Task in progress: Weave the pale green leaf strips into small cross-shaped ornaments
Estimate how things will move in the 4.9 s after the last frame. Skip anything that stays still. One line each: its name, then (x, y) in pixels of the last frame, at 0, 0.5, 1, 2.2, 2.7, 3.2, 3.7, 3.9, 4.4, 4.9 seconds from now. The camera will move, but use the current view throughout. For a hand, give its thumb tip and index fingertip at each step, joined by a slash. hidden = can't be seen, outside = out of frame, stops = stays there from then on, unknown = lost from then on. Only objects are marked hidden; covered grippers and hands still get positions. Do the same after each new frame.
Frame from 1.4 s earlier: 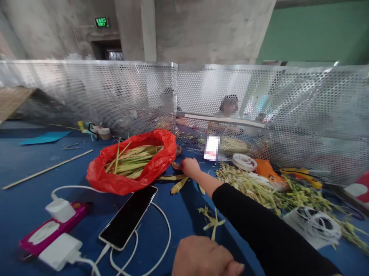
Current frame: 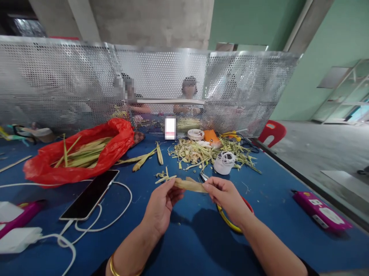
pale tan-green leaf strip: (190, 185) (196, 201) (202, 196) (194, 195) (196, 186) (195, 170) (202, 166) (202, 165) (199, 167) (190, 183)
scissors with red and yellow handles: (222, 199) (222, 199) (222, 199) (222, 199) (221, 197) (235, 189) (227, 182) (226, 180) (224, 181) (217, 186)
left hand: (175, 179)/(178, 180) (197, 198)/(196, 201) (193, 194)/(190, 197) (196, 191)/(197, 192) (200, 179)/(199, 186) (201, 164)/(197, 174) (204, 164)/(202, 172) (204, 163)/(203, 171) (203, 165)/(202, 169) (197, 171)/(197, 170)
right hand: (202, 183)/(207, 192) (200, 192)/(204, 198) (216, 190)/(211, 188) (203, 224)/(198, 216) (237, 210)/(225, 193) (228, 195)/(224, 186) (218, 186)/(217, 180) (218, 183)/(217, 179) (218, 181)/(217, 177) (206, 178)/(203, 178)

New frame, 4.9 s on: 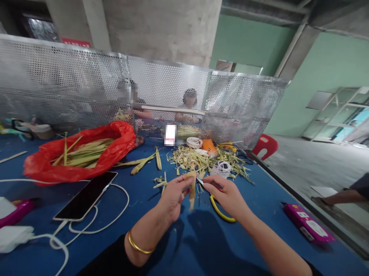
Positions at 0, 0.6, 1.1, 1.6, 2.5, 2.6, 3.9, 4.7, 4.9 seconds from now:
pale tan-green leaf strip: (193, 186) (183, 177) (194, 174) (200, 185) (197, 182) (195, 183) (191, 189) (191, 185) (192, 181)
left hand: (196, 177)/(196, 176) (179, 171)/(178, 171) (182, 177)/(182, 177) (195, 181)/(197, 183) (196, 186)/(195, 186) (195, 185)/(194, 185) (194, 181)/(193, 183) (186, 184)/(190, 174) (190, 179)/(186, 169)
right hand: (204, 185)/(201, 184) (192, 184)/(195, 189) (209, 168)/(210, 174) (215, 165)/(215, 170) (213, 170)/(217, 157) (208, 177)/(206, 167) (198, 186)/(197, 190) (194, 188)/(199, 192) (194, 184)/(199, 190)

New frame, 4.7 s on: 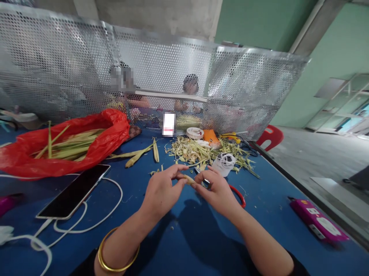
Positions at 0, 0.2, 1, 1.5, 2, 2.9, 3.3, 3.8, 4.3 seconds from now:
pale tan-green leaf strip: (190, 181) (191, 177) (178, 179) (183, 200) (188, 212) (190, 208) (189, 206) (188, 209) (185, 212)
left hand: (184, 180)/(189, 169) (188, 174)/(184, 163) (173, 163)/(172, 168) (193, 174)/(190, 178) (198, 180)/(198, 188) (195, 179)/(198, 188) (196, 181)/(202, 185) (196, 181)/(199, 191) (193, 185)/(192, 195)
right hand: (193, 184)/(198, 189) (194, 180)/(198, 187) (190, 193)/(190, 197) (195, 181)/(193, 174) (199, 179)/(193, 180) (199, 180)/(190, 179) (202, 175)/(195, 183) (200, 181)/(195, 183) (198, 187)/(191, 187)

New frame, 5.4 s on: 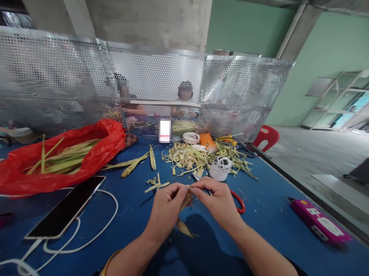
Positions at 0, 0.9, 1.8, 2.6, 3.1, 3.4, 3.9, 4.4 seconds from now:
pale tan-green leaf strip: (182, 215) (180, 214) (188, 214) (182, 216) (186, 217) (187, 215) (187, 209) (190, 197)
left hand: (189, 186)/(192, 197) (189, 190)/(189, 201) (191, 188)/(194, 197) (192, 192)/(191, 201) (190, 192)/(193, 199) (189, 188)/(192, 194) (191, 186)/(195, 195) (196, 194)/(193, 193)
right hand: (193, 188)/(190, 192) (192, 194)/(186, 192) (193, 190)/(191, 190) (197, 193)/(190, 193) (196, 196)/(188, 192) (192, 201)/(186, 194) (195, 189)/(191, 191) (199, 184)/(200, 183)

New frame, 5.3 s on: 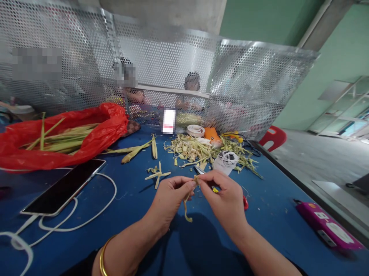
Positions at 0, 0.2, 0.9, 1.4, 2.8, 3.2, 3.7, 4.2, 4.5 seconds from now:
pale tan-green leaf strip: (187, 199) (186, 198) (185, 199) (182, 201) (187, 208) (192, 196) (194, 193) (196, 192) (194, 197)
left hand: (199, 181)/(199, 186) (197, 181)/(196, 192) (196, 182)/(196, 183) (193, 182)/(190, 188) (196, 179)/(195, 189) (197, 184)/(197, 191) (193, 182)/(195, 188) (195, 179)/(198, 184) (197, 183)/(200, 185)
right hand: (202, 180)/(198, 182) (200, 181)/(194, 183) (200, 182)/(194, 182) (197, 189)/(191, 181) (196, 181)/(195, 183) (201, 181)/(196, 185) (199, 188)/(192, 185) (200, 181)/(195, 184) (200, 181)/(197, 186)

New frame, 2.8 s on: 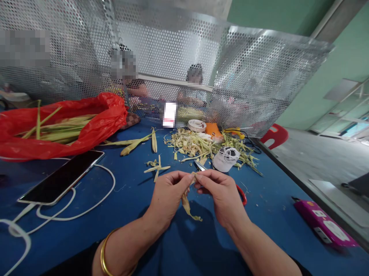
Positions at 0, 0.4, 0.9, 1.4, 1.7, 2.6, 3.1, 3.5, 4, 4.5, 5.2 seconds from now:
pale tan-green leaf strip: (186, 202) (191, 191) (194, 187) (196, 187) (194, 191) (192, 195) (202, 177) (183, 170) (183, 168) (194, 170) (193, 169)
left hand: (196, 174)/(195, 184) (197, 178)/(196, 186) (194, 177)/(195, 182) (195, 174)/(198, 179) (198, 177)/(200, 180) (200, 179)/(197, 186) (201, 181)/(200, 175) (195, 176)/(195, 180) (195, 176)/(190, 178) (195, 176)/(193, 176) (196, 174)/(193, 176)
right hand: (196, 175)/(195, 178) (201, 176)/(196, 180) (199, 183)/(191, 179) (200, 176)/(195, 178) (200, 176)/(197, 180) (200, 178)/(194, 176) (198, 175)/(200, 175) (196, 177)/(196, 176) (196, 180)/(194, 183) (197, 181)/(196, 187) (197, 179)/(200, 181)

